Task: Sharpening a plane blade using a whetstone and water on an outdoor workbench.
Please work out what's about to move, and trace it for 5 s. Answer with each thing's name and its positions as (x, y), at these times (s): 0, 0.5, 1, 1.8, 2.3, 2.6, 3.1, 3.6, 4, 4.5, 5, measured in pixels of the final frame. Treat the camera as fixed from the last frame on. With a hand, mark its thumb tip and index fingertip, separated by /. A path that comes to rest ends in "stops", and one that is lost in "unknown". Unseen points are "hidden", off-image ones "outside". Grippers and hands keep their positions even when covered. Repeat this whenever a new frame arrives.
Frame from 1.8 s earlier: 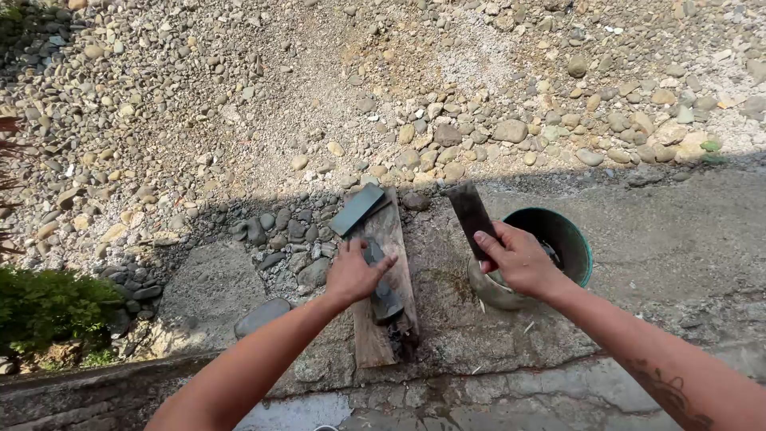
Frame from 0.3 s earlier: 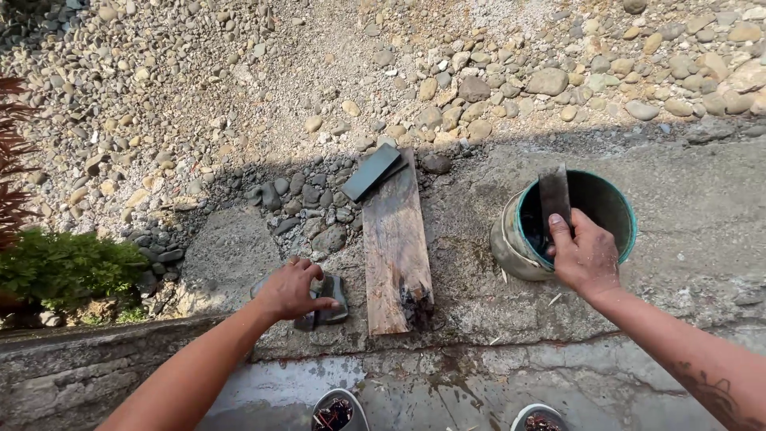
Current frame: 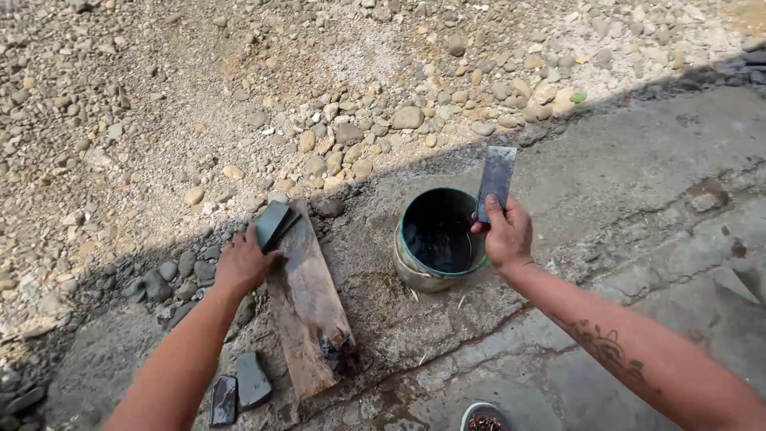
steel plane blade: (496, 183) (559, 183) (535, 187) (471, 227) (431, 252) (364, 314) (349, 287) (328, 268) (324, 257) (319, 261) (342, 294)
light blue-green rectangular whetstone: (270, 224) (446, 223) (395, 266) (343, 309) (306, 338) (294, 265) stops
left hand: (280, 255)/(254, 229) (403, 238)/(408, 200) (437, 234)/(430, 233) (336, 303)/(343, 312) (331, 346)/(286, 320) (334, 355)/(281, 299) (330, 400)/(316, 366) (329, 402)/(318, 369) stops
right hand: (492, 198)/(482, 209) (546, 194)/(540, 201) (531, 197)/(520, 198) (467, 232)/(465, 225) (426, 276)/(418, 246) (356, 286)/(346, 299) (340, 302)/(341, 281) (322, 286)/(324, 267) (317, 278)/(321, 262) (315, 282)/(319, 264) (331, 301)/(332, 281)

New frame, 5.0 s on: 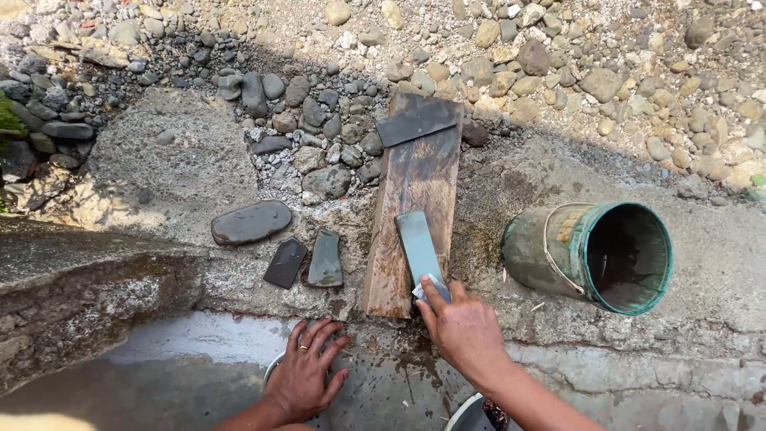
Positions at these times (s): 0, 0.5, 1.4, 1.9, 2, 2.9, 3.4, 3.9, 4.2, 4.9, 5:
steel plane blade: (432, 292) (423, 251) (422, 246) (430, 281) (415, 235) (424, 280) (430, 281) (428, 264) (441, 284) (424, 236) (428, 251)
right hand: (419, 294)/(421, 266) (413, 265)/(419, 243) (412, 263)/(417, 240) (417, 283)/(423, 257) (408, 254)/(415, 233) (414, 282)/(421, 256) (419, 285)/(423, 258) (420, 286)/(427, 260) (432, 304)/(437, 277) (420, 254)/(429, 235) (421, 268)/(430, 245)

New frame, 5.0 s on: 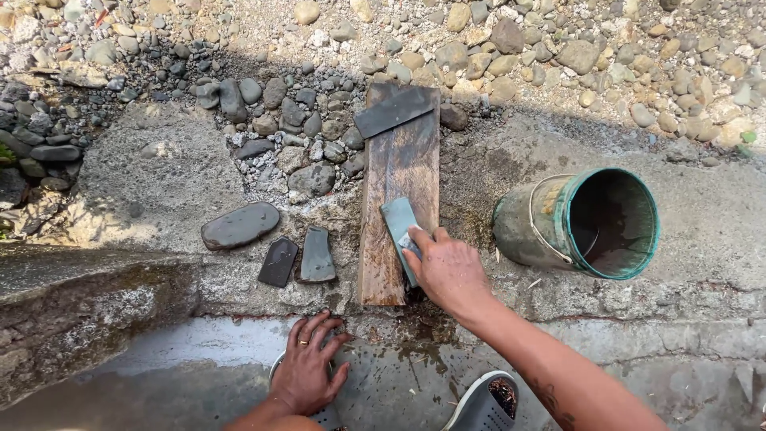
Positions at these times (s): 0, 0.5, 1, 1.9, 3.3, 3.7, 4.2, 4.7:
steel plane blade: (414, 242) (425, 274) (415, 241) (393, 215) (409, 241) (414, 244) (402, 212) (412, 237)
right hand: (408, 259)/(416, 236) (410, 271)/(416, 246) (403, 254)/(410, 230) (391, 235)/(398, 213) (405, 259)/(408, 235) (405, 259)/(410, 234) (398, 227)/(406, 205) (405, 252)/(410, 226)

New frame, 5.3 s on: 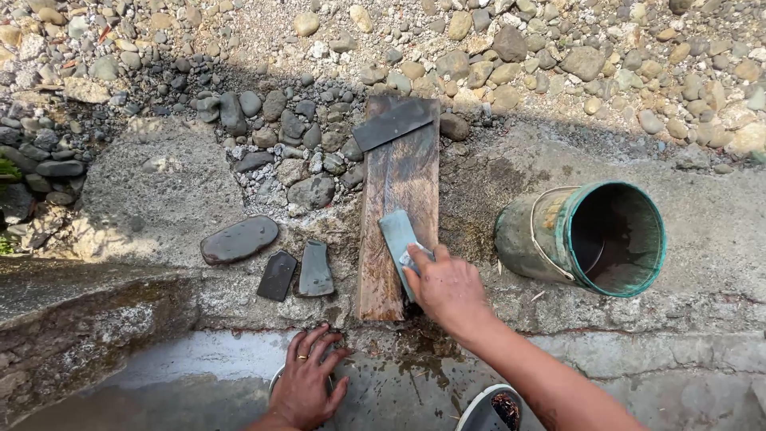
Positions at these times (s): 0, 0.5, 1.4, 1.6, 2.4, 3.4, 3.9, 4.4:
steel plane blade: (415, 260) (402, 227) (394, 228) (412, 264) (422, 291) (396, 227) (407, 244) (418, 285)
right hand: (406, 275)/(411, 250) (397, 243)/(404, 220) (391, 255)/(397, 232) (401, 275)/(403, 249) (411, 299)/(413, 269) (397, 249)/(402, 226) (402, 261)/(406, 236) (407, 289)/(410, 262)

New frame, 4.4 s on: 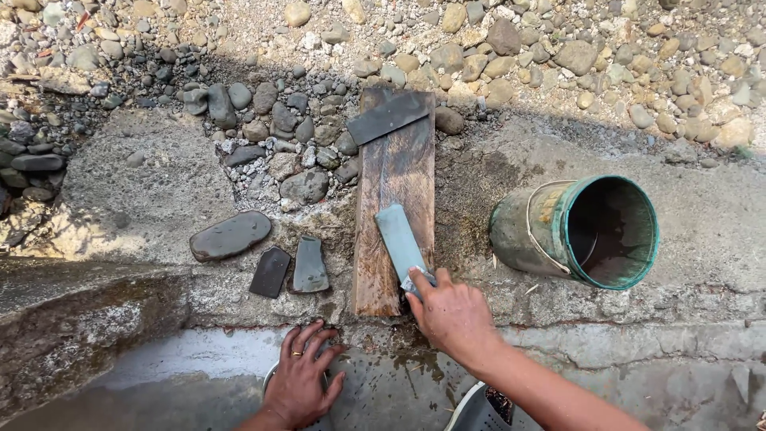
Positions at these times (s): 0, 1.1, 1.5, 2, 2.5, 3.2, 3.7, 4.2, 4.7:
steel plane blade: (418, 283) (400, 237) (398, 227) (417, 272) (426, 292) (403, 242) (415, 288) (421, 283) (407, 236)
right hand: (408, 287)/(410, 260) (397, 256)/(404, 231) (394, 248)/(400, 226) (407, 275)/(413, 249) (416, 299)/(417, 269) (398, 261)/(404, 237) (407, 291)/(408, 264) (411, 288)/(412, 260) (404, 256)/(408, 232)

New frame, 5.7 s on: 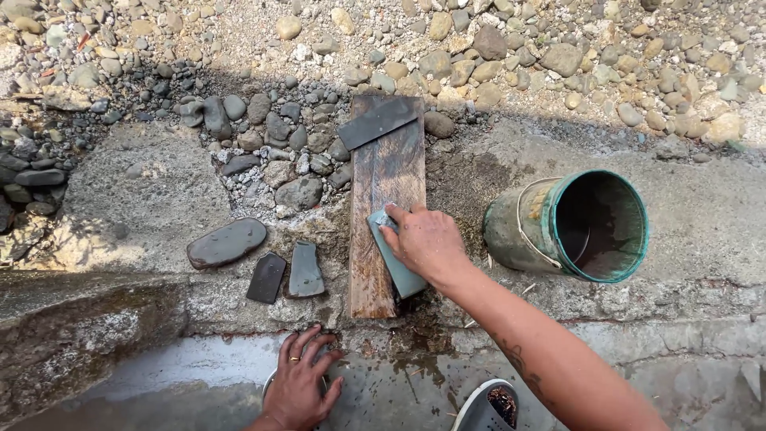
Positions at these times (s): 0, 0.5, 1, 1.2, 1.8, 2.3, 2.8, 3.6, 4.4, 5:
steel plane blade: (389, 220) (402, 248) (395, 288) (396, 323) (399, 343) (433, 277) (429, 279) (425, 237) (447, 283) (444, 270)
left hand: (339, 379)/(340, 350) (341, 375)/(341, 347) (366, 353)/(354, 321) (396, 358)/(375, 299) (405, 346)/(384, 308) (419, 275)/(375, 231) (413, 267)/(372, 205) (423, 271)/(393, 211) (422, 315)/(437, 295) (421, 313)/(433, 279)
right hand: (388, 235)/(394, 213) (393, 261)/(400, 238) (375, 304)/(383, 263) (398, 333)/(385, 298) (416, 334)/(389, 305) (434, 276)/(441, 260) (422, 267)/(425, 249) (576, 199)/(570, 204) (440, 314)/(439, 277) (442, 297)/(437, 264)

